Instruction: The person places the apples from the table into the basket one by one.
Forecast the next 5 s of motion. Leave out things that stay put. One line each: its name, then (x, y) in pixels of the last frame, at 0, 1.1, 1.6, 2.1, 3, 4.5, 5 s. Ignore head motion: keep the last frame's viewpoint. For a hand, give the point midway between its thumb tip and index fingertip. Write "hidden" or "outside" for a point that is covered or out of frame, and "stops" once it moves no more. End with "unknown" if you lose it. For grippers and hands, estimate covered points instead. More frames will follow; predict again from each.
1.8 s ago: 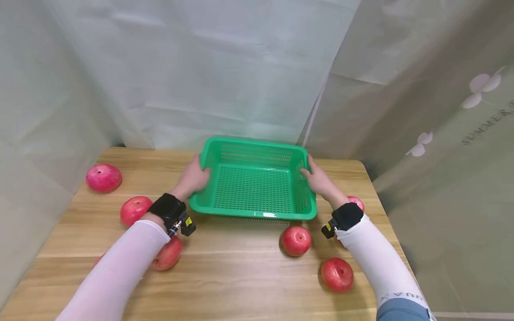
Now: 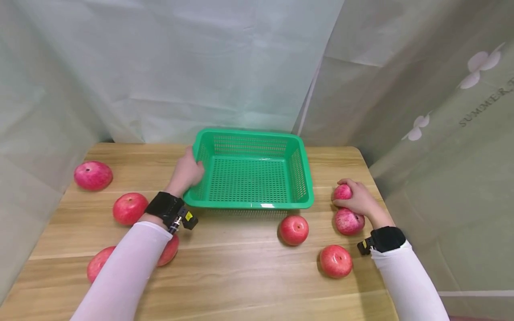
pinkish-red apple: (344, 194) (343, 193) (344, 193) (343, 193) (340, 170) (289, 158) (283, 163)
right hand: (328, 192) (326, 192) (327, 192) (327, 191) (327, 166) (273, 159) (269, 164)

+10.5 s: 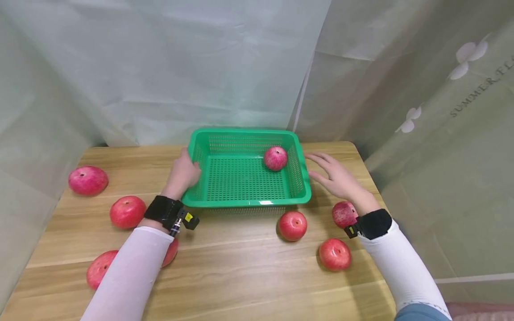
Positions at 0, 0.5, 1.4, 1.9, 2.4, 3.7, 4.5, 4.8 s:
right hand: (299, 165) (313, 174) (330, 199) (332, 206) (331, 213) stops

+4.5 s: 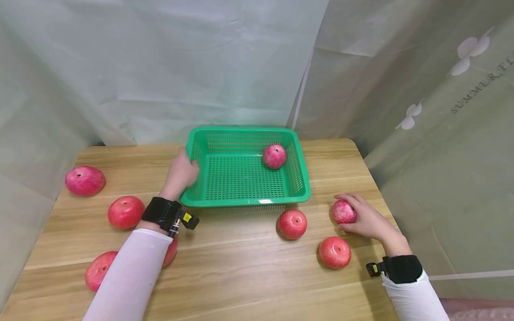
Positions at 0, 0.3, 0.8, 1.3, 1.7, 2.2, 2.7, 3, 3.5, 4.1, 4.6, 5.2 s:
mottled pink apple: (345, 212) (345, 212) (346, 210) (346, 204) (341, 194) (333, 185) (324, 174) (317, 173) (304, 172) (287, 177) (284, 182) (280, 185)
right hand: (329, 213) (329, 213) (330, 211) (330, 204) (326, 196) (316, 185) (310, 174) (303, 173) (289, 173) (271, 179) (267, 184) (263, 189)

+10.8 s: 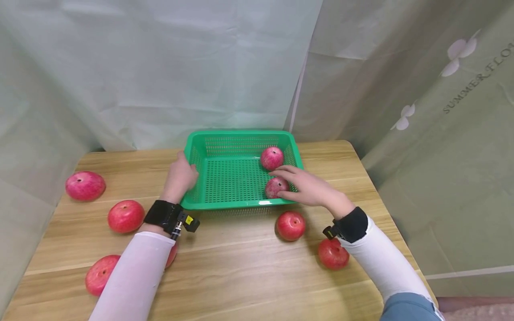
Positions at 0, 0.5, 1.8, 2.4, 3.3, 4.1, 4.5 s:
right hand: (266, 186) (268, 187) (280, 189) (292, 193) (314, 210) (317, 241) (315, 252)

